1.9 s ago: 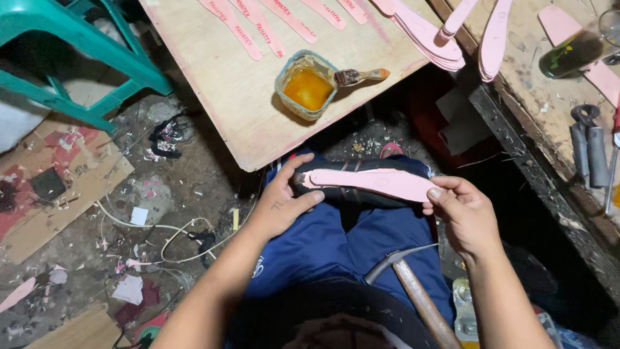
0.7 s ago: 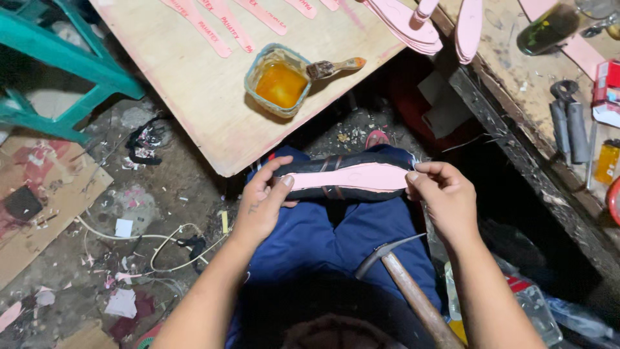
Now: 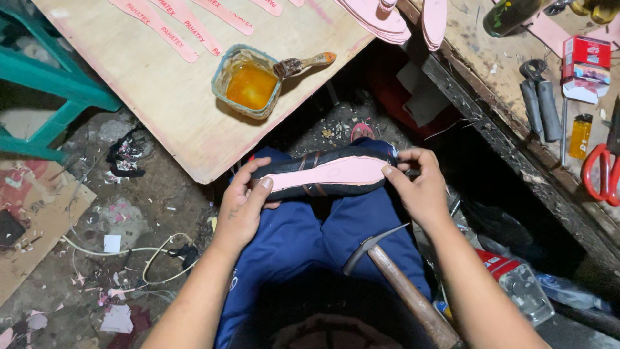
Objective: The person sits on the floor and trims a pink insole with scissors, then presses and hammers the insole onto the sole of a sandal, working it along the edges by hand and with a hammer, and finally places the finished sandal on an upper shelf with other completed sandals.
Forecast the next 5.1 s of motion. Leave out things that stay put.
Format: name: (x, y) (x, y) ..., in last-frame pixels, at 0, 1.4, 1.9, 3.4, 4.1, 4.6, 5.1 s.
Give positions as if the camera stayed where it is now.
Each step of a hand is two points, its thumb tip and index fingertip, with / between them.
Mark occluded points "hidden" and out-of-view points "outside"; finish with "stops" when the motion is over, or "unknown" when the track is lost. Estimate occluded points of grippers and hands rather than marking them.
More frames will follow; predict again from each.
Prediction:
wooden-handled cobbler's hammer: (389, 272) (379, 269) (444, 207) (369, 197) (394, 196) (345, 193) (315, 200)
black sandal with brown strap on a last: (325, 174) (326, 175) (326, 174) (325, 176) (327, 176) (325, 178) (337, 174)
pink insole: (327, 174) (329, 170) (329, 169) (324, 170) (330, 170) (318, 174) (344, 170)
left hand: (269, 183)/(269, 163) (289, 174)/(282, 161) (290, 169)/(282, 159) (293, 171)/(285, 167) (293, 173)/(287, 165) (294, 200)/(281, 161) (294, 201)/(284, 162)
right hand: (386, 171)/(399, 157) (390, 293)/(388, 269) (414, 226)/(422, 214) (356, 219)/(363, 199) (366, 222)/(377, 198) (340, 219)/(347, 186) (319, 225)/(327, 200)

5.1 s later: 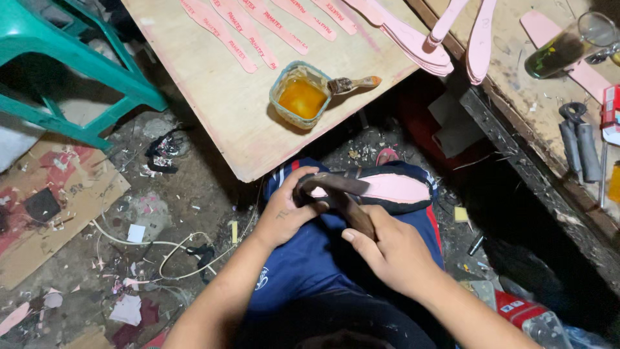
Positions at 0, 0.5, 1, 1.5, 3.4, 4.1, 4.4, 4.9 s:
wooden-handled cobbler's hammer: (351, 208) (417, 282) (413, 291) hidden hidden (411, 286) (426, 292) (426, 292)
black sandal with brown strap on a last: (368, 190) (361, 192) (404, 188) (406, 175) hidden hidden hidden hidden
black sandal with brown strap on a last: hidden hidden hidden hidden outside (373, 182) (368, 200) (343, 203)
pink insole: (376, 187) (364, 190) (400, 166) hidden hidden hidden hidden hidden
left hand: (323, 210)/(318, 172) (322, 218)/(312, 176) (386, 228)/(379, 192) (376, 226)/(398, 201) (345, 186)/(340, 175) (332, 209)/(341, 159) (331, 217)/(350, 176) (259, 105)/(260, 99)
right hand: (349, 235)/(358, 212) (416, 313)/(420, 292) (411, 305)/(417, 271) (442, 276)/(397, 221) outside (399, 289)/(413, 257) (407, 240)/(423, 210) (378, 223)/(392, 182)

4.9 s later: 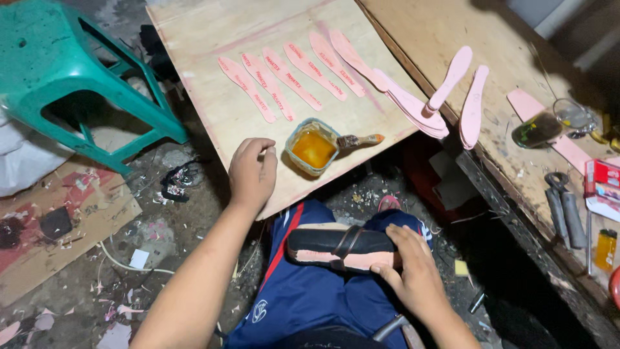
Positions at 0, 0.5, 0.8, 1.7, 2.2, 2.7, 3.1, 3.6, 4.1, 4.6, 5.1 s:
black sandal with brown strap on a last: (343, 247) (342, 248) (345, 247) (344, 244) (355, 242) (353, 248) (359, 243) (357, 238) stops
pink insole: (291, 79) (282, 70) (282, 72) (299, 68) (397, 200) (413, 212) (375, 235) (367, 239) (367, 241) (362, 241) (359, 240)
left hand: (274, 152)/(276, 146) (306, 110)/(312, 99) (310, 113)/(314, 108) (325, 138)/(327, 129) (356, 278)/(359, 269) (311, 250)/(304, 218) (302, 216)/(313, 212) (295, 217)/(312, 209) (308, 223)/(313, 209) (313, 229)/(311, 210) (313, 233)/(310, 210)
right hand: (375, 269)/(390, 230) (375, 273)/(392, 234) (377, 275)/(393, 239) (376, 275)/(390, 232) (421, 191)/(417, 170) (469, 235)/(469, 219) (430, 243)/(429, 230) (423, 246)/(421, 233) (419, 247)/(417, 235) (420, 247)/(420, 242) (414, 246)/(424, 242)

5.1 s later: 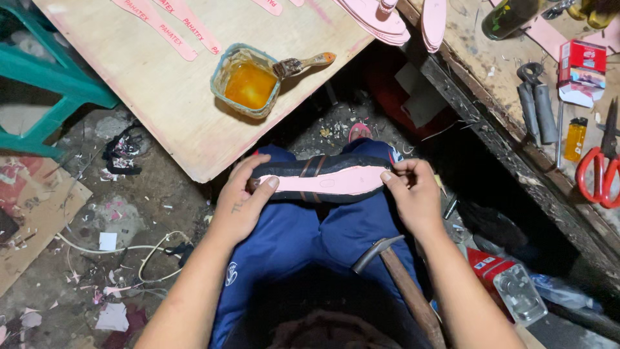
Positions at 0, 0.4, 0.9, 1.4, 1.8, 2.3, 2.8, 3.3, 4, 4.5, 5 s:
wooden-handled cobbler's hammer: (398, 273) (398, 273) (398, 273) (443, 234) (405, 199) (385, 212) (352, 200) (337, 202) (325, 198) (300, 209) (406, 205)
black sandal with brown strap on a last: (323, 178) (315, 180) (329, 177) (329, 178) (322, 179) (324, 178) (326, 176) (333, 178) (338, 178) (342, 180) (336, 180)
pink insole: (326, 180) (316, 194) (334, 180) (333, 176) (325, 177) (327, 177) (323, 176) (348, 176) (351, 178) (347, 182) (341, 179)
left hand: (275, 184)/(268, 159) (309, 199)/(286, 168) (309, 183)/(283, 158) (302, 175)/(283, 166) (292, 175)/(274, 157) (293, 174)/(280, 160) (294, 171)/(281, 157) (297, 173)/(286, 160) (304, 199)/(296, 163) (304, 204)/(298, 164) (307, 202)/(303, 166)
right hand: (386, 174)/(396, 168) (324, 201)/(342, 158) (383, 190)/(405, 159) (423, 250)/(425, 241) (389, 208)/(393, 196) (349, 208)/(357, 174) (355, 215)/(364, 191) (337, 211)/(344, 184) (330, 209)/(335, 184) (314, 214)/(325, 185) (395, 223)/(403, 211)

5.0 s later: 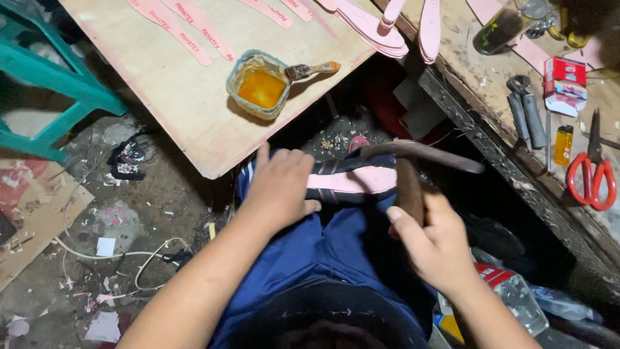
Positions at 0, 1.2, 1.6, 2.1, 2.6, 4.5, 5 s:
wooden-handled cobbler's hammer: (410, 186) (426, 193) (409, 215) (384, 276) hidden hidden hidden
black sandal with brown strap on a last: (339, 181) (346, 178) (346, 179) (339, 186) (354, 163) hidden hidden
left hand: (311, 202)/(308, 167) (308, 203)/(313, 169) (309, 203)/(314, 170) (332, 231)/(346, 201) (344, 234)/(386, 203) (319, 177)/(312, 170) (348, 187)/(342, 154)
right hand: (396, 219)/(404, 208) (418, 213)/(425, 214) (400, 231)/(408, 223) (388, 296)/(393, 268) (387, 228)/(355, 200) unknown

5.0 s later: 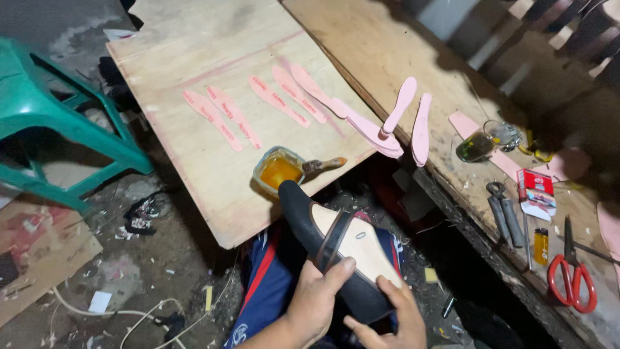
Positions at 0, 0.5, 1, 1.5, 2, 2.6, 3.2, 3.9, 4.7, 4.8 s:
black sandal with brown strap on a last: (337, 250) (342, 265) (325, 272) (319, 270) (318, 267) (317, 270) (319, 271) (330, 257) (336, 259) (336, 260)
pink insole: (278, 101) (278, 101) (278, 101) (270, 95) (266, 103) (282, 73) (386, 275) (398, 263) (350, 262) (350, 261)
left hand: (348, 268)/(344, 236) (310, 280)/(326, 242) (301, 259)/(297, 238) (295, 127)/(299, 120) (289, 130)/(293, 123) (292, 122)/(301, 116) (341, 333)/(346, 323) (291, 251)/(291, 230) (303, 272)/(297, 236) (303, 271)/(297, 236)
right hand: (356, 314)/(395, 269) outside/(389, 327) (351, 287)/(361, 250) (348, 292)/(358, 252) (353, 282)/(358, 255) (348, 293)/(357, 252) (409, 255)/(403, 243) (448, 271)/(451, 257) (397, 267)/(401, 256) (396, 267)/(400, 255)

